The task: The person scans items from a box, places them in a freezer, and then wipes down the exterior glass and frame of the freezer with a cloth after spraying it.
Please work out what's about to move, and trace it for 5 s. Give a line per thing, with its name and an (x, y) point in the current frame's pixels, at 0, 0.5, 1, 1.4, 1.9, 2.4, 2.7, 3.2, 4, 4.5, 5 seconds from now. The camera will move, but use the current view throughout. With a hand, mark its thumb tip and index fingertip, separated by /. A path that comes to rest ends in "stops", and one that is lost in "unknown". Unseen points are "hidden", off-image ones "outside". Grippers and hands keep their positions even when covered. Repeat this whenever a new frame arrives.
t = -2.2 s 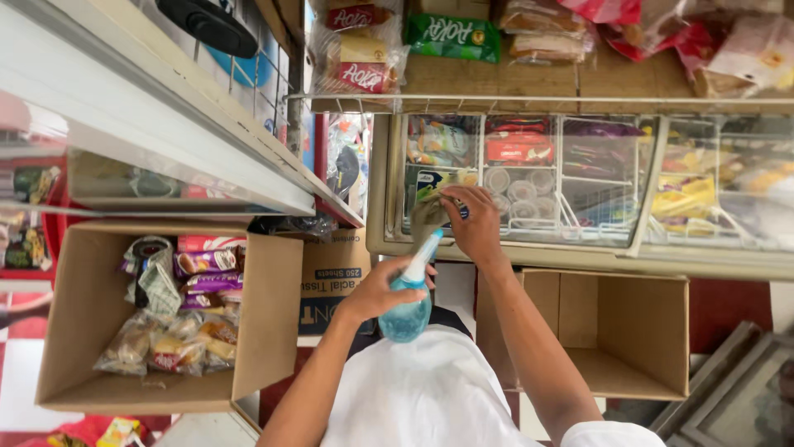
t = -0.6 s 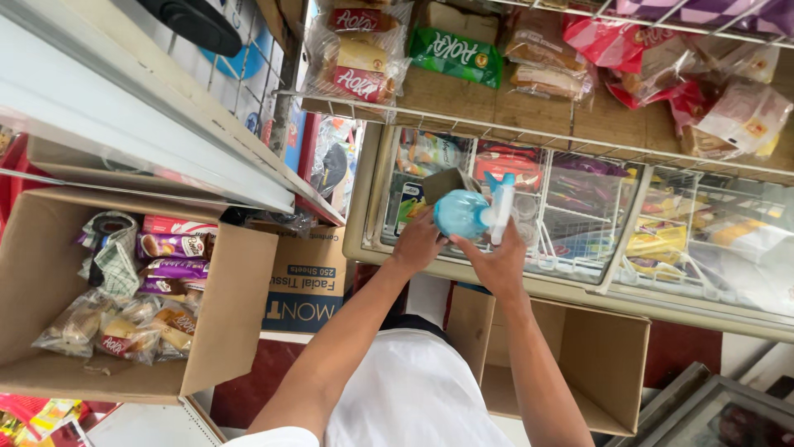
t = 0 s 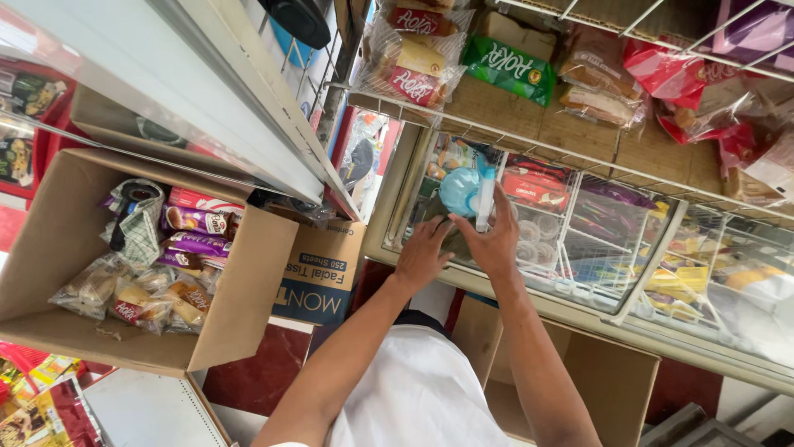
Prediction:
blue spray bottle: (465, 192) (440, 190) (436, 206) stops
olive green cloth: (437, 226) (418, 239) (419, 240) (423, 242) (417, 234) (415, 228) (416, 228) (416, 237) stops
left hand: (451, 254)/(450, 221) (406, 258)/(403, 234) (416, 246)/(411, 225) (409, 261)/(408, 239) (404, 250)/(403, 233) (418, 264)/(415, 235) (410, 247)/(413, 237) (411, 260)/(408, 233) (290, 270)/(287, 238) (177, 270)/(153, 257) (153, 240)/(182, 251)
right hand: (453, 216)/(495, 181) (430, 214)/(462, 176) (434, 232)/(465, 190) (427, 256)/(450, 238) (433, 249)/(466, 215) (420, 222)/(450, 186) (426, 225)/(448, 194) (447, 247)/(476, 226) (311, 246)/(291, 236) (204, 268)/(207, 257) (190, 281)/(192, 263)

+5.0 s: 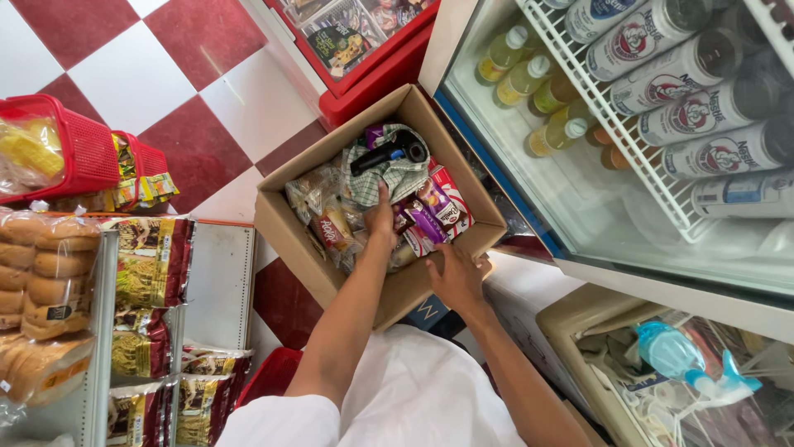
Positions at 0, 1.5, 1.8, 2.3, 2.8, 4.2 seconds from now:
black barcode scanner: (388, 153) (393, 159) (383, 163) (455, 260) (462, 278) (474, 256)
green and white checkered towel: (382, 178) (413, 237) (410, 249) (387, 228) (398, 244) (398, 244)
bunch of purple snack packets: (429, 214) (429, 214) (429, 214) (429, 214) (429, 214) (447, 219)
left hand: (383, 184)/(394, 207) (384, 183)/(368, 176) (369, 180)/(372, 202) (420, 262)/(414, 260) (402, 232)/(409, 216) (425, 222)/(441, 196)
right hand: (429, 263)/(438, 246) (417, 247)/(429, 235) (416, 240)/(438, 230) (437, 261)/(437, 252) (444, 278)/(445, 273) (455, 258)/(457, 253)

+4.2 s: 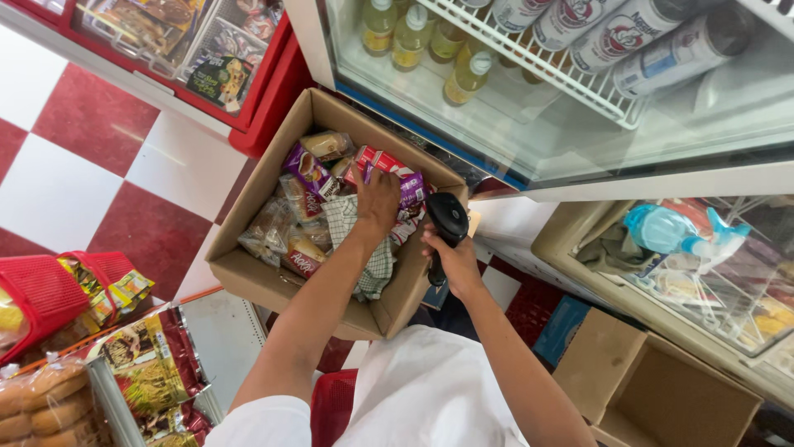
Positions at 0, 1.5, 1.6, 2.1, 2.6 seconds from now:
black barcode scanner: (444, 226) (551, 258) (588, 274) outside (753, 281)
bunch of purple snack packets: (407, 199) (507, 267) (546, 277) outside (748, 266)
left hand: (388, 211)/(391, 180) (499, 289)/(475, 235) (533, 298)/(502, 240) (771, 330)/(751, 283) (700, 263)/(696, 235)
right hand: (427, 236)/(427, 230) (507, 280)/(526, 249) (540, 291)/(563, 259) (748, 328)/(769, 317) (731, 279)/(752, 282)

